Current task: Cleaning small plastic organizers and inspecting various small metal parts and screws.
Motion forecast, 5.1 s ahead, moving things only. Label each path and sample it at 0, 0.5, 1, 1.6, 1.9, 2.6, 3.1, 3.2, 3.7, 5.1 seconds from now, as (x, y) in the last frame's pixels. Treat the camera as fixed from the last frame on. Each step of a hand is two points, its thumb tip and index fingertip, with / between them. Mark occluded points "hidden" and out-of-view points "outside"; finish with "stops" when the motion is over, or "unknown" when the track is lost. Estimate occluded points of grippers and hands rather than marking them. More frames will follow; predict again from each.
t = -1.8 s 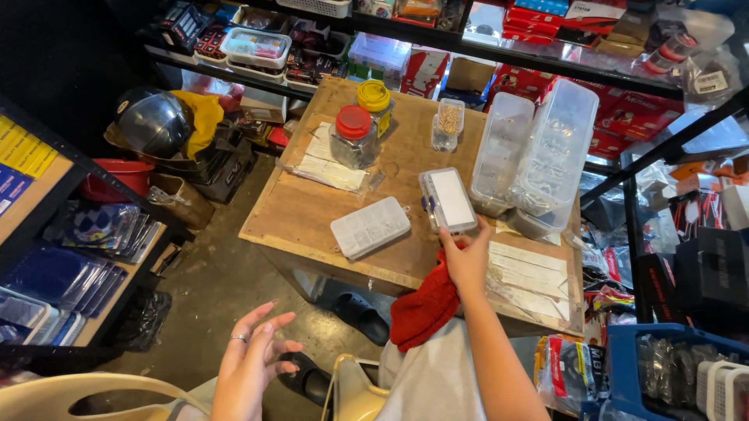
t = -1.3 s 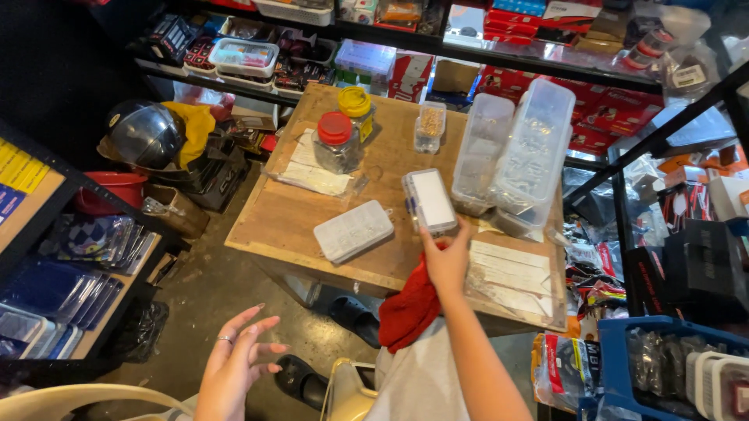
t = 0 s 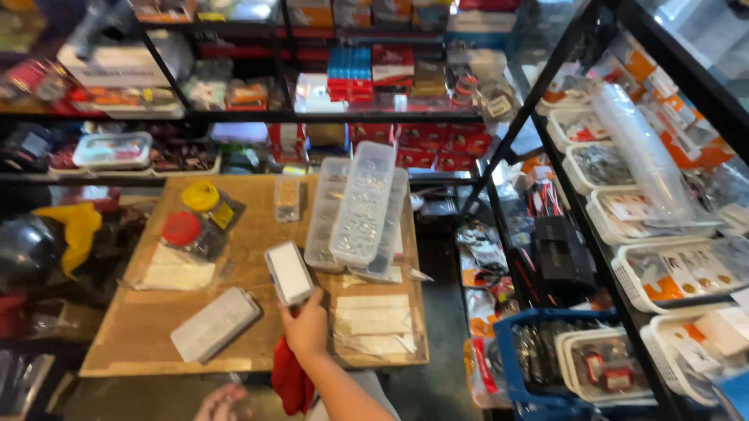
clear plastic compartment organizer: (214, 324) (214, 324) (214, 324) (219, 323) (216, 326) (225, 347) outside outside outside outside
red cloth: (291, 374) (286, 373) (288, 382) (288, 391) (292, 387) (292, 376) (279, 392) (252, 403) outside outside
white-labelled organizer with purple latch: (288, 272) (286, 273) (284, 278) (287, 278) (286, 278) (268, 291) stops
left hand: (228, 392)/(231, 382) (236, 382)/(241, 368) (220, 365)/(211, 350) (217, 360)/(184, 321) (223, 358)/(186, 325) (234, 374)/(191, 352) outside outside outside outside
right hand: (284, 305)/(311, 293) (278, 306)/(309, 285) (279, 313)/(311, 298) (275, 318)/(314, 300) (271, 321)/(321, 292) (304, 330)/(312, 303) (278, 354)/(279, 328) (256, 369)/(257, 344) (165, 420)/outside outside

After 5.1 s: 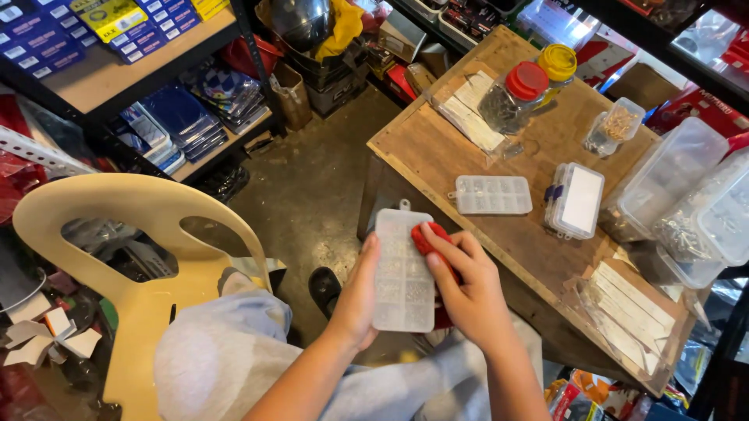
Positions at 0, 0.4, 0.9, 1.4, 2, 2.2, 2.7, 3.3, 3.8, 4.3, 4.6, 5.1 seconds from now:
clear plastic compartment organizer: (404, 270) (380, 253) (412, 285) (390, 256) (381, 260) (361, 235) (394, 268) (381, 247) (395, 255) (345, 240) (358, 243) (370, 254)
red cloth: (433, 251) (417, 280) (441, 239) (408, 289) (396, 240) (390, 257) (414, 247) (399, 311) (414, 273) (381, 316) (387, 312) (391, 291)
left hand: (371, 243)/(403, 234) (347, 237)/(369, 229) (385, 255)/(402, 245) (353, 236)/(376, 226) (359, 244)/(369, 234) (334, 233)/(347, 221) (375, 245)/(388, 226) (357, 230)/(370, 218) (371, 235)/(379, 221) (298, 227)/(354, 203) (311, 221)/(368, 203) (324, 227)/(371, 212)
right hand: (431, 261)/(422, 231) (410, 306)/(395, 276) (438, 258)/(425, 226) (406, 316)/(404, 277) (382, 324)/(392, 237) (359, 369)/(378, 281) (403, 262)/(402, 215) (418, 292)/(404, 251) (433, 261)/(402, 209) (390, 337)/(367, 281) (410, 318)/(380, 257) (404, 299)/(386, 244)

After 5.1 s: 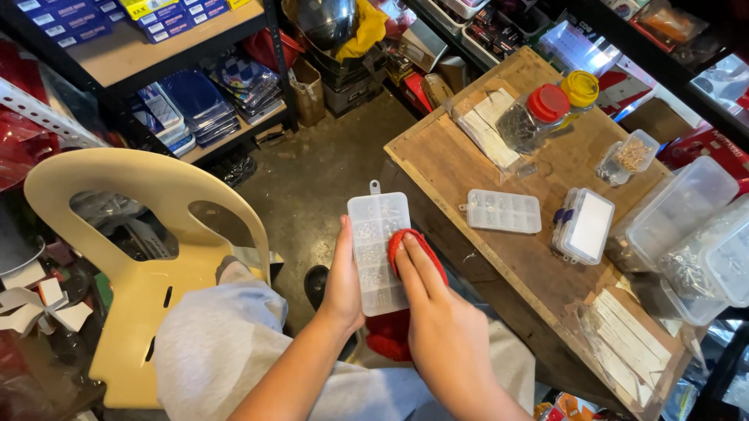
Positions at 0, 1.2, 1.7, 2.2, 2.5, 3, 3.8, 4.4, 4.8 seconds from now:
clear plastic compartment organizer: (383, 254) (374, 248) (372, 244) (355, 237) (374, 246) (369, 237) (346, 237) (373, 250) (369, 248)
red cloth: (404, 292) (389, 305) (389, 312) (376, 327) (392, 261) (369, 314) (360, 197) (352, 226) (366, 317)
left hand: (341, 223)/(387, 213) (337, 220)/(384, 213) (334, 214)/(388, 211) (312, 208)/(364, 198) (338, 213)/(383, 209) (331, 204)/(393, 211) (315, 209)/(362, 196) (331, 224)/(380, 222) (337, 219)/(396, 232)
right hand: (415, 301)/(403, 245) (407, 302)/(401, 243) (404, 291)/(400, 235) (388, 329)/(380, 266) (397, 259)/(385, 202) (386, 279)/(369, 219) (375, 248)/(357, 190) (371, 284)/(355, 218) (388, 286)/(376, 227)

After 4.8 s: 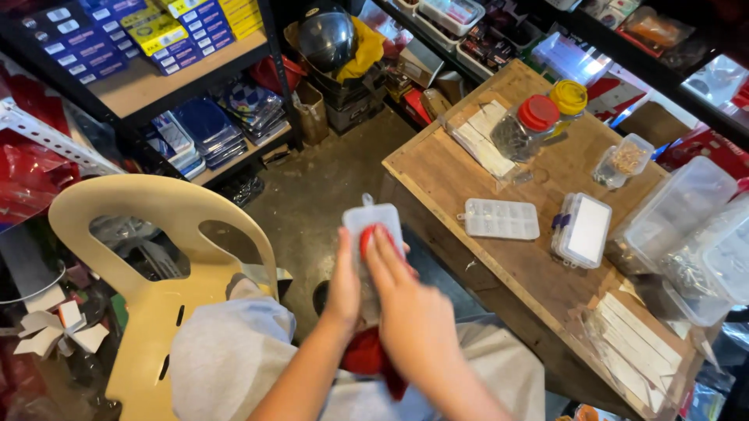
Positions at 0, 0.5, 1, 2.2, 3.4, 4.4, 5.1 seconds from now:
clear plastic compartment organizer: (372, 260) (350, 265) (361, 251) (373, 249) (366, 251) (356, 255) (346, 249)
red cloth: (370, 327) (372, 337) (387, 305) (398, 281) (397, 334) (383, 335) (368, 343)
left hand: (340, 233)/(398, 243) (313, 242)/(360, 238) (318, 230)/(379, 232) (337, 229)/(389, 239) (325, 218)/(370, 218) (353, 232)/(344, 203) (339, 227)/(331, 201)
right hand: (391, 295)/(376, 238) (378, 330)/(369, 277) (366, 329)/(351, 267) (367, 302)/(354, 238) (397, 335)/(400, 267) (384, 356)/(390, 287) (373, 364)/(382, 290)

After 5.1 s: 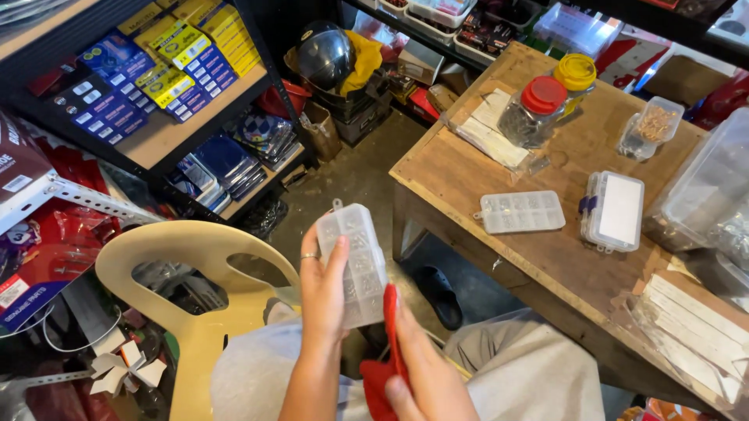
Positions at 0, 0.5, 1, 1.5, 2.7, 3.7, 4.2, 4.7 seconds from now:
clear plastic compartment organizer: (353, 265) (367, 273) (395, 293) (396, 294) (404, 287) (375, 268) (369, 266) (368, 269)
red cloth: (385, 360) (400, 342) (425, 318) (431, 315) (447, 318) (418, 312) (420, 304) (413, 291)
left hand: (343, 244)/(333, 219) (364, 250)/(349, 219) (394, 267)/(379, 224) (397, 269)/(386, 228) (397, 267)/(380, 227) (356, 246)/(371, 226) (328, 244)/(348, 215) (335, 260)/(356, 233)
right hand: (392, 382)/(394, 304) (407, 355)/(405, 286) (425, 310)/(427, 253) (429, 281)/(430, 230) (469, 277)/(425, 228) (385, 334)/(395, 264) (359, 368)/(364, 291) (335, 310)/(350, 239)

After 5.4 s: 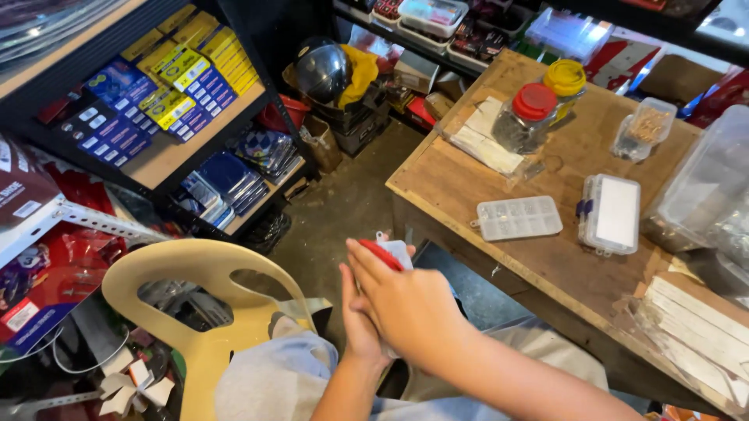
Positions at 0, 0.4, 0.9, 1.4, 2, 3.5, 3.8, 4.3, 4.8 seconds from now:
clear plastic compartment organizer: (389, 275) (363, 275) (338, 276) (310, 285) (359, 294) (373, 269) (367, 270) (385, 275) (390, 279)
red cloth: (383, 257) (389, 315) (371, 355) (356, 354) (385, 364) (391, 354) (411, 338) (394, 342) (416, 320)
left hand: (334, 261)/(380, 237) (309, 259)/(342, 224) (289, 263)/(315, 233) (258, 289)/(277, 249) (322, 265)/(345, 232) (364, 256)/(345, 224) (355, 258)/(357, 240) (373, 261)/(378, 242) (385, 267)/(377, 238)
right hand: (357, 302)/(358, 257) (355, 367)/(346, 305) (352, 360)/(343, 334) (348, 372)/(354, 305) (408, 325)/(388, 285) (402, 320)/(398, 273) (444, 286)/(423, 273) (419, 295)/(407, 254) (440, 285)/(424, 251)

